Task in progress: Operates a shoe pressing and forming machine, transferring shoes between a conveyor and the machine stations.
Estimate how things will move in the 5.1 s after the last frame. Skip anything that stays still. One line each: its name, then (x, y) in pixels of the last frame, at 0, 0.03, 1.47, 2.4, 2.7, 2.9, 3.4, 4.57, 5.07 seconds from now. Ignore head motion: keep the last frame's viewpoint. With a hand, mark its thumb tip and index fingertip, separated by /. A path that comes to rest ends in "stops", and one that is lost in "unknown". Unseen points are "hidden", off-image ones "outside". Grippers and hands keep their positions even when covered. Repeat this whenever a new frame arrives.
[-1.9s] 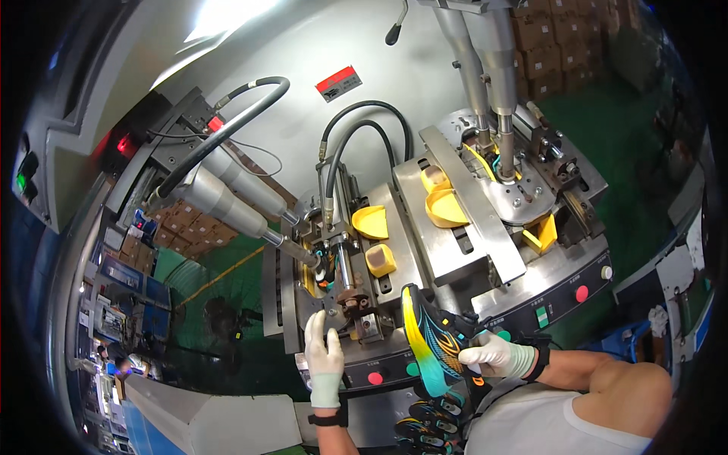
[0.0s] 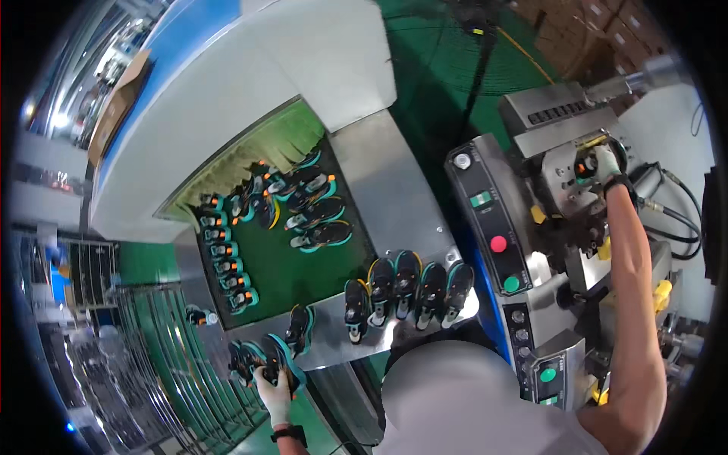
black and teal sneaker: (591, 164) (538, 162) hidden hidden hidden hidden hidden hidden hidden
black and teal sneaker: (281, 362) (264, 391) (418, 403) outside stops
black and teal sneaker: (406, 282) (406, 282) (434, 440) outside stops
black and teal sneaker: hidden hidden hidden hidden hidden hidden hidden (586, 298) (573, 341)
black and teal sneaker: (242, 299) (242, 299) (242, 299) (242, 299) (242, 299) (242, 299) (176, 321) (620, 420) (601, 313)
left hand: (283, 373)/(269, 367) (273, 388)/(258, 384) (398, 413)/(411, 384) (473, 452)/(478, 443) (219, 322)/(217, 316) (203, 337)/(196, 337) (231, 323)/(230, 316) (576, 287)/(579, 274) (545, 326)/(543, 305)
right hand: (590, 142)/(586, 144) (568, 143)/(563, 147) (422, 425)/(440, 416) outside (451, 398)/(469, 385) (404, 382)/(421, 366) (271, 359)/(282, 328) (551, 414)/(552, 405) (597, 308)/(592, 308)

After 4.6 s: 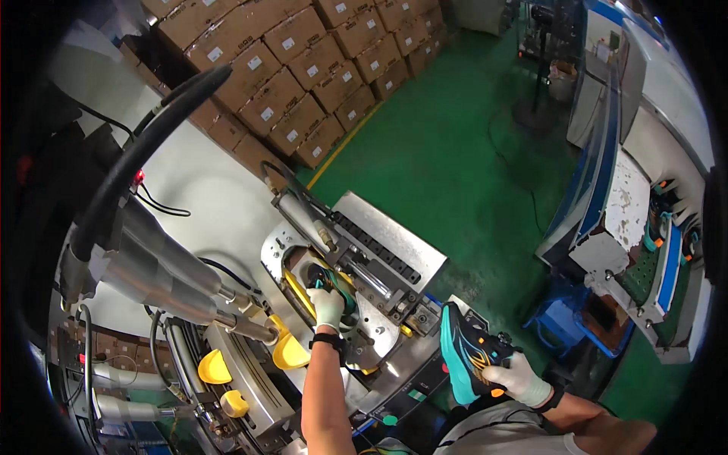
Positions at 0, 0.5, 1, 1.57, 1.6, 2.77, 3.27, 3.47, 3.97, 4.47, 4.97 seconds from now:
black and teal sneaker: (334, 291) (359, 430) outside outside outside (576, 392) (641, 285) (652, 250) stops
black and teal sneaker: (472, 355) (331, 305) (335, 265) hidden hidden hidden hidden hidden hidden hidden (308, 277)
black and teal sneaker: outside outside outside outside outside (610, 358) (671, 276) (683, 274) stops
black and teal sneaker: outside outside outside outside outside hidden hidden hidden outside outside (327, 420)
left hand: (335, 288)/(320, 285) outside/(333, 442) outside outside outside (573, 410)/(565, 389) (649, 267)/(645, 247) (555, 355)/(547, 346) outside outside (260, 410)/(245, 405)
right hand: (481, 369)/(473, 353) (333, 298)/(338, 293) (333, 282)/(334, 265) outside outside (609, 367)/(620, 346) (672, 263)/(679, 249) (612, 301)/(615, 280) (466, 419)/(462, 404) outside (358, 437)/(342, 425)

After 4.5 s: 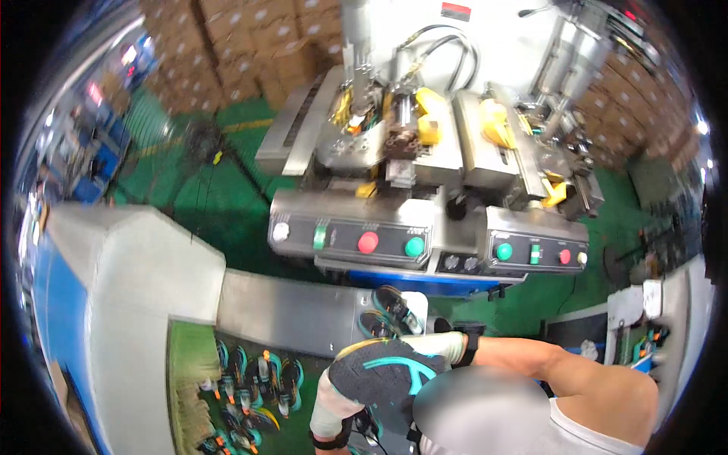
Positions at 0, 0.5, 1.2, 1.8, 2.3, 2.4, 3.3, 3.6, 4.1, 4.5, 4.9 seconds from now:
black and teal sneaker: (356, 118) (356, 118) (369, 121) (359, 256) (352, 372) (354, 366) (391, 358) (595, 379) (647, 360) (638, 368) hidden
black and teal sneaker: (387, 373) (478, 205) (484, 196) (381, 137) (346, 142) (358, 132) (358, 132) hidden hidden hidden hidden
black and teal sneaker: (377, 326) (377, 326) (377, 326) (377, 326) (377, 326) (377, 326) (418, 356) (581, 379) (619, 402) hidden hidden
left hand: (383, 385)/(370, 349) (371, 154)/(355, 138) (359, 126)/(345, 115) (353, 346)/(326, 347) (370, 375)/(348, 378) (372, 371)/(351, 375) (390, 372)/(369, 361) (560, 381)/(563, 358) (625, 362)/(634, 345) (455, 380)/(447, 372) outside
right hand: (395, 343)/(379, 354) (506, 240)/(470, 228) (490, 214)/(474, 205) (361, 144)/(368, 145) (327, 144)/(334, 143) (351, 176)/(354, 150) (422, 362)/(430, 338) (580, 387)/(592, 379) (625, 395)/(629, 403) (559, 336)/(568, 315) (454, 372)/(455, 353)

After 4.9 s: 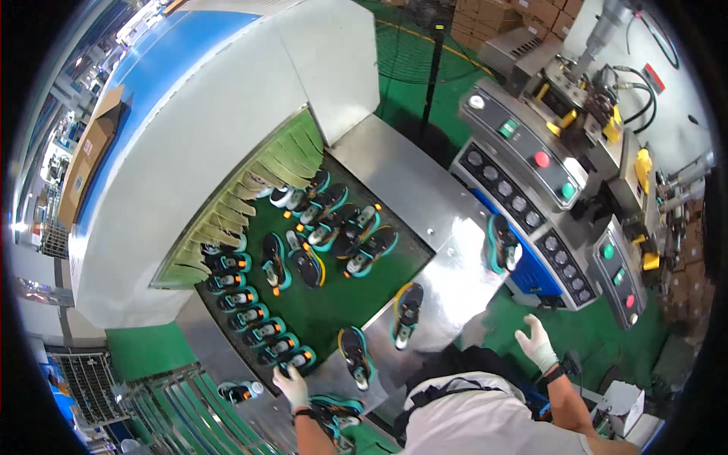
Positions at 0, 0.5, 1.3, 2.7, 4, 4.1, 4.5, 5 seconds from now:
black and teal sneaker: (681, 199) (681, 199) (681, 199) (475, 253) (599, 321) (618, 366) (614, 436) (616, 430)
black and teal sneaker: (296, 362) (359, 313) (662, 309) (644, 204) hidden hidden hidden hidden
black and teal sneaker: (407, 313) (407, 313) (407, 313) (407, 313) (588, 341) (604, 385) outside outside
left hand: (284, 365)/(271, 365) (359, 322)/(354, 310) (642, 218)/(639, 209) (447, 282)/(430, 263) (547, 330)/(552, 307) (570, 364)/(580, 344) (586, 433)/(598, 429) (527, 299)/(525, 291)
right hand: (517, 333)/(527, 318) (406, 329)/(406, 292) (656, 317)/(653, 306) (638, 206)/(642, 205) (573, 344)/(574, 342) (585, 387)/(584, 389) outside (583, 350)/(591, 341)

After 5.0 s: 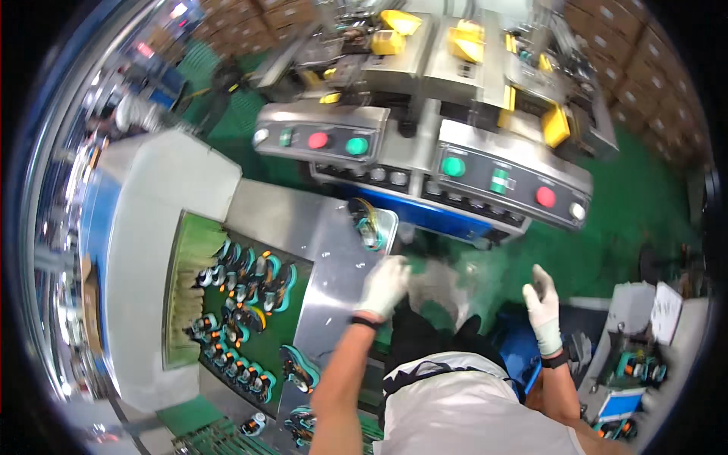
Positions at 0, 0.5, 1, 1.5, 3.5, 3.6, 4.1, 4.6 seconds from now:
black and teal sneaker: hidden hidden hidden (317, 42) (300, 274) (304, 276) (312, 275) (372, 243)
black and teal sneaker: (280, 287) (293, 291) (316, 246) (385, 117) (313, 61) (308, 69) (308, 69) hidden
black and teal sneaker: (366, 223) (366, 223) (366, 223) (366, 223) (366, 223) (366, 223) (352, 227) (403, 263)
left hand: (404, 277)/(400, 269) (291, 294)/(278, 290) (276, 250)/(270, 210) (299, 94)/(291, 84) (311, 282)/(295, 285) (320, 285)/(304, 286) (324, 286)/(310, 281) (376, 270)/(373, 244)
right hand: (526, 291)/(537, 270) (375, 277)/(385, 261) (304, 242)/(296, 236) (399, 117)/(382, 116) (296, 72)/(305, 65) (293, 105)/(303, 83) (348, 235)/(353, 205) (405, 268)/(423, 266)

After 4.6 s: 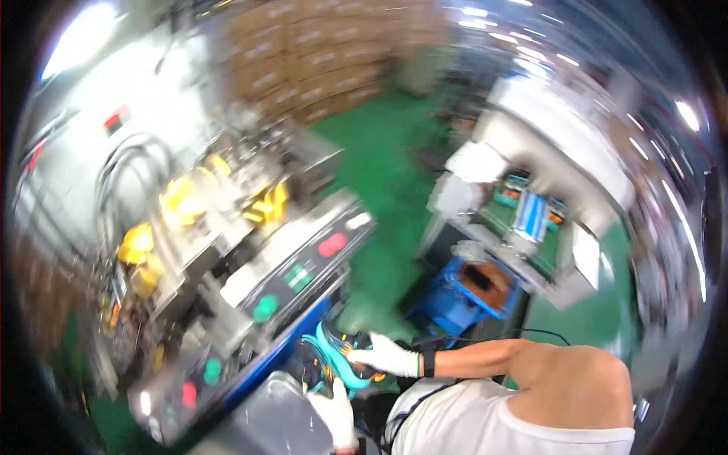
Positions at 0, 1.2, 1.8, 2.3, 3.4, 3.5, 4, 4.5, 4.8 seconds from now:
black and teal sneaker: hidden hidden hidden hidden (244, 202) (247, 251) (295, 439) (295, 432) (295, 432)
black and teal sneaker: outside outside outside outside (283, 160) (257, 172) (258, 178) (233, 197) hidden
left hand: (341, 379)/(314, 370) outside outside outside (230, 222)/(227, 222) (230, 279)/(220, 275) (309, 431)/(294, 444) outside outside
right hand: (353, 353)/(356, 340) (378, 327)/(365, 309) (328, 403)/(315, 390) outside (291, 176)/(288, 176) (256, 179)/(257, 183) (255, 180)/(260, 181) (287, 314)/(256, 290) (303, 392)/(281, 370)

